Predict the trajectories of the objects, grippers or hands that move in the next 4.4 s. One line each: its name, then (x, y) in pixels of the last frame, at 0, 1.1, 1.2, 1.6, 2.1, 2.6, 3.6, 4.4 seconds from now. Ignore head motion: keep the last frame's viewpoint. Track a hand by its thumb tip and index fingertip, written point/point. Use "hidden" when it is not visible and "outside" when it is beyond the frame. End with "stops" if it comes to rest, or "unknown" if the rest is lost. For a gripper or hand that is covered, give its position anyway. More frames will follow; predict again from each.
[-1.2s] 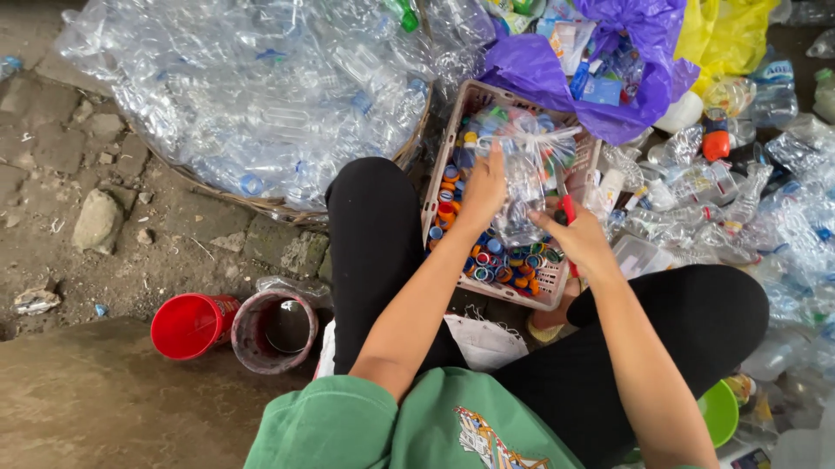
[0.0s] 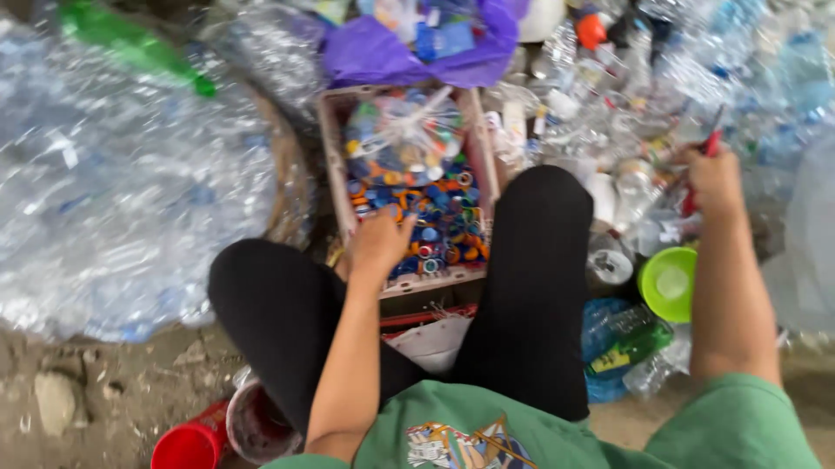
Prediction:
red-handled knife: (708, 150) (608, 150) (622, 132) (551, 122) (465, 203) (473, 202) (469, 208) (477, 191)
clear plastic bottle: hidden (580, 145) (580, 145) (485, 188) (422, 253) (434, 241) (429, 228) (435, 231)
left hand: (411, 218)/(392, 223) (393, 244)/(367, 247) (396, 243)/(371, 245) (434, 172)/(427, 159) (369, 194)/(416, 216) (386, 190)/(414, 198) (382, 195)/(412, 216) (400, 188)/(418, 207)
right hand: (679, 152)/(679, 155) (587, 159)/(608, 151) (600, 141)/(624, 130) (520, 172)/(533, 120) (447, 218)/(447, 209) (438, 219)/(448, 207) (456, 220)/(469, 209) (461, 203)/(477, 183)

